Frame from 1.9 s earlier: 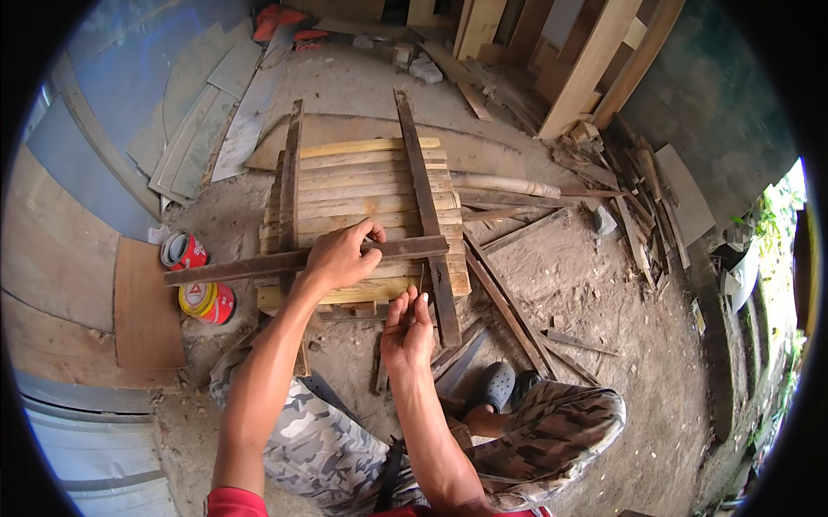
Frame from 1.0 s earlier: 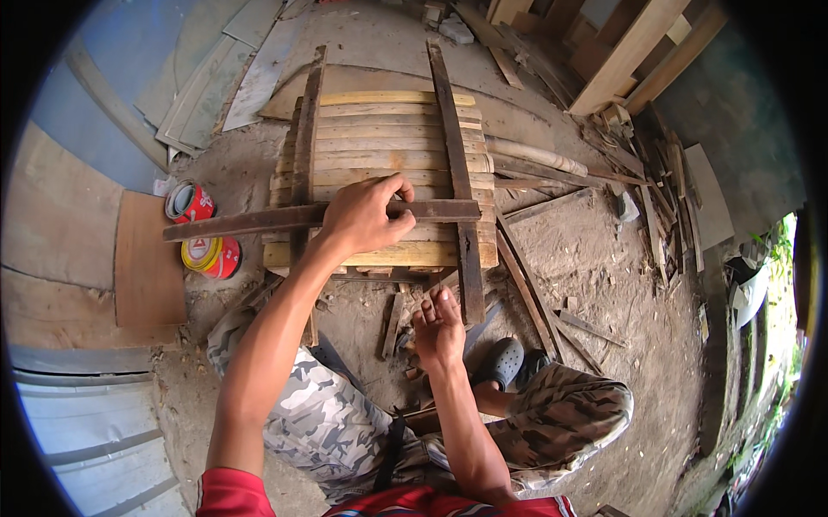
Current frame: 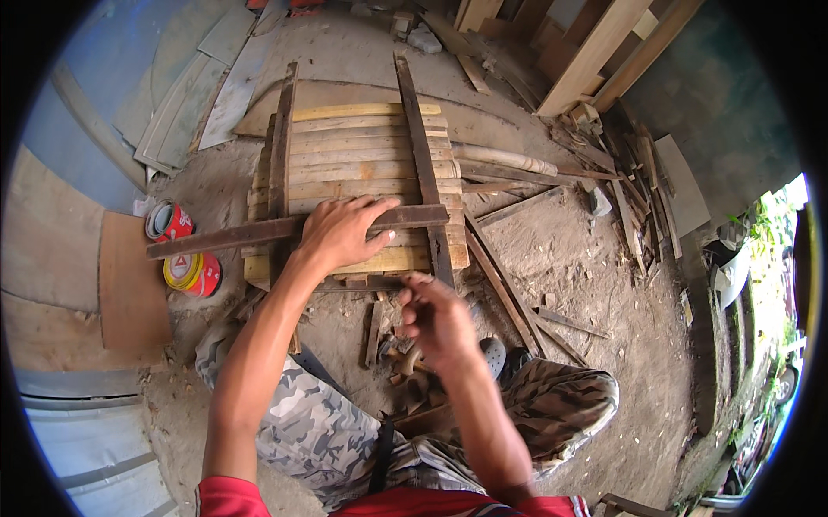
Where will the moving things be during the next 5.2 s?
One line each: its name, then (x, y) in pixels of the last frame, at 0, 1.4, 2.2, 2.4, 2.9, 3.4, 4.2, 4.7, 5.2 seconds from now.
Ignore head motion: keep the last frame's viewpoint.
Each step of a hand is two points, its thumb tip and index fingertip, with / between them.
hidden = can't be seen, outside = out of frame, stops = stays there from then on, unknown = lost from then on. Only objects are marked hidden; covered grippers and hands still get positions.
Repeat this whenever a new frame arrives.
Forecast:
dark wooden strip: (298, 226) (302, 226) (303, 226) (303, 225) (316, 225) (315, 224) (310, 225) stops
right hand: (416, 281)/(408, 278) (417, 252)/(411, 242) (419, 255)/(412, 249) (416, 255)/(409, 248) (407, 256)/(396, 247) (402, 252)/(398, 240) (412, 258)/(404, 252) (409, 270)/(404, 257) (414, 248)/(409, 239)

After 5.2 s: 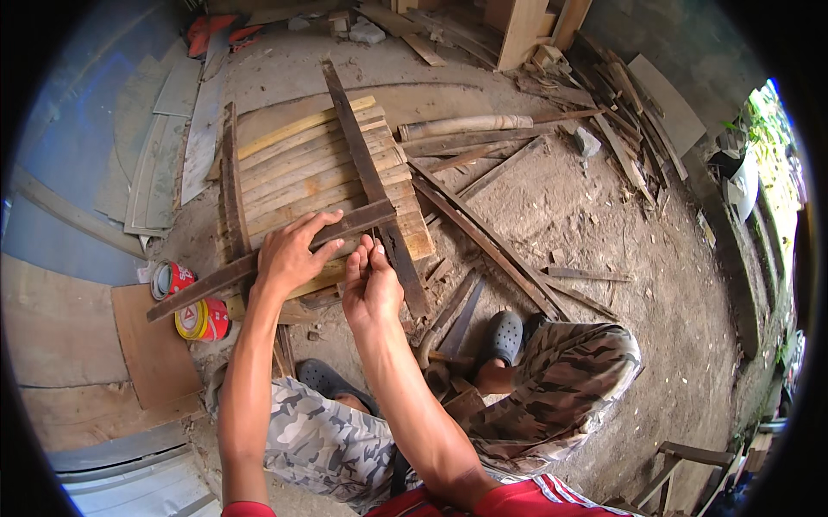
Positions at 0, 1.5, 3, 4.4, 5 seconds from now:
dark wooden strip: (265, 257) (260, 241) (269, 237) (267, 235) (286, 251)
hand saw with wooden handle: (454, 336) (454, 336) (454, 339) (458, 338) (501, 294)
left hand: (339, 242)/(336, 216) (331, 210)/(324, 197) (340, 221)/(319, 199) (343, 222)/(322, 197) (379, 235)/(361, 207)
right hand: (380, 248)/(374, 240) (424, 354)/(418, 351) (442, 366)/(445, 362) (414, 375)/(433, 363) (501, 299)/(500, 308)

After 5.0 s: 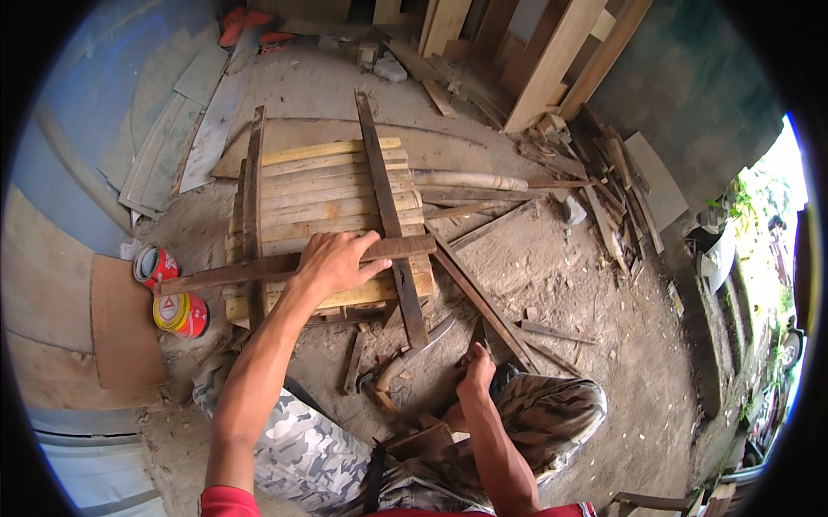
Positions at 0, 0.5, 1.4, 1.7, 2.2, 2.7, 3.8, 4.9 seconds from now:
dark wooden strip: (295, 264) (290, 264) (301, 267) (299, 265) (300, 264) (307, 266) (317, 262) (306, 264)
hand saw with wooden handle: (479, 339) (501, 301) (434, 313) (431, 322) (429, 325) (431, 319) (418, 273) (431, 281)
left hand: (387, 267)/(372, 239) (385, 251)/(362, 254) (396, 255)/(359, 263) (393, 254)/(360, 267) (395, 251)/(358, 265) (403, 255)/(364, 269) (389, 251)/(353, 257) (398, 242)/(367, 259)
right hand: (478, 343)/(476, 351) (496, 372)/(498, 374) (446, 392)/(454, 391) (435, 396)/(449, 392) (430, 400)/(454, 361) (437, 394)/(459, 352) (420, 360)/(442, 317) (438, 347)/(453, 308)

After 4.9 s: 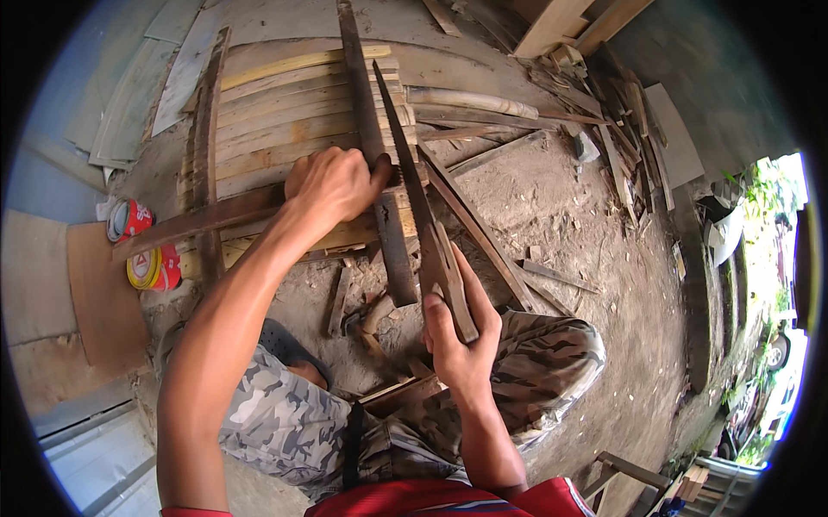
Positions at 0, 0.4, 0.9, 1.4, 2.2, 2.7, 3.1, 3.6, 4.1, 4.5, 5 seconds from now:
hand saw with wooden handle: (424, 220) (438, 264) (443, 283) (444, 292) (428, 243) (424, 231) (445, 303) (455, 300) (455, 295) (466, 299) (462, 310)
left hand: (384, 169)/(345, 190) (387, 166)/(356, 192) (379, 160)/(356, 194) (376, 162)/(360, 192) (376, 164)/(359, 190) (370, 164)/(357, 188) (383, 155)/(338, 199) (381, 158)/(334, 197) (397, 159)/(357, 189) (409, 161)/(372, 176) (416, 163)/(359, 194)
right hand: (430, 307)/(451, 257) (449, 365)/(465, 313) (459, 391)/(474, 332) (463, 402)/(477, 344) (440, 347)/(456, 292) (438, 333)/(453, 275) (463, 417)/(478, 365) (471, 406)/(486, 355) (469, 420)/(489, 366) (479, 421)/(495, 366) (479, 433)/(495, 381)

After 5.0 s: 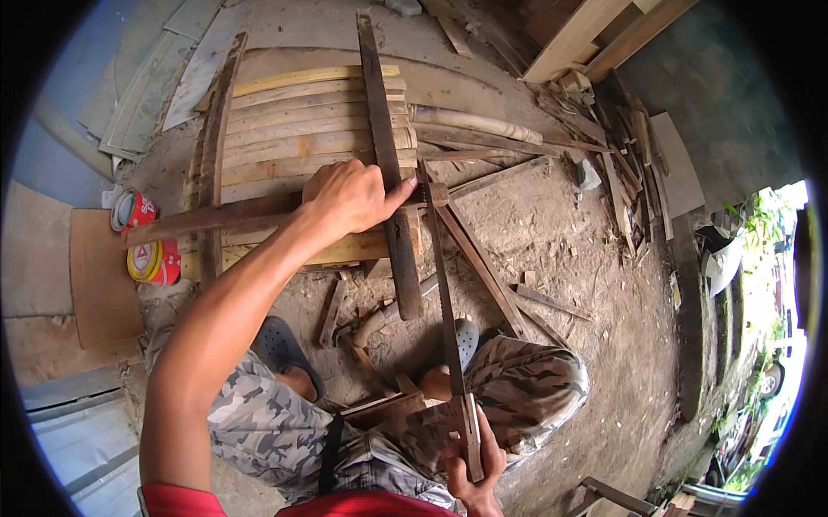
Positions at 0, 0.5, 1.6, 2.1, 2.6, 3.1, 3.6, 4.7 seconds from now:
dark wooden strip: (283, 206) (284, 206) (273, 203) (275, 238) (276, 223) (278, 205) stops
hand saw with wooden handle: (449, 330) (438, 232) (416, 206) (429, 262) (444, 275) (442, 275) (439, 285) (429, 208)
long dark wooden batten: (386, 155) (386, 155) (380, 123) stops
left hand: (415, 184)/(358, 210) (410, 187)/(367, 199) (385, 176)/(358, 196) (388, 276)/(355, 227) (406, 214)/(349, 227) (411, 194)/(354, 210) (403, 187)/(348, 212) (399, 174)/(364, 198)
right hand: (457, 450)/(477, 401) (431, 338)/(467, 287) (394, 295)/(427, 265) (406, 359)/(438, 333) (436, 372)/(467, 339) (442, 370)/(474, 333) (434, 389)/(461, 347) (432, 294)/(454, 239)

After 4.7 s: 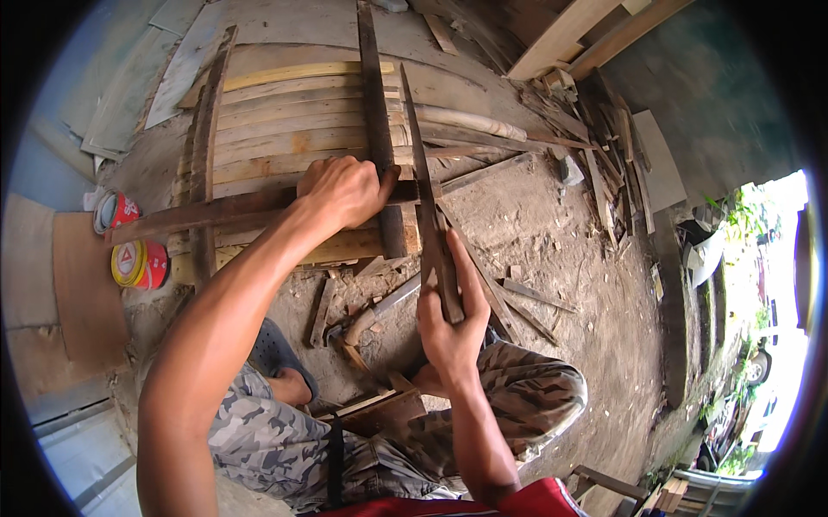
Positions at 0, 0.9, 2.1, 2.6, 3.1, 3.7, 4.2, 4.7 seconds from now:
dark wooden strip: (272, 203) (270, 197) (259, 204) (259, 198) (271, 192) (258, 191) (251, 188) (265, 188)
hand saw with wooden handle: (427, 207) (436, 269) (428, 201) (434, 239) (441, 267) (429, 218) (448, 278) (434, 255)
left hand: (394, 171)/(357, 197) (392, 169)/(351, 197) (391, 165)/(354, 195) (382, 161)/(348, 199) (384, 163)/(347, 192) (387, 160)/(347, 189) (383, 158)/(358, 185) (379, 157)/(343, 189)
right hand: (432, 293)/(453, 237) (441, 356)/(461, 302) (436, 299)/(453, 240) (449, 345)/(462, 284) (452, 365)/(472, 307) (446, 324)/(458, 265) (460, 387)/(477, 327) (442, 346)/(465, 289)

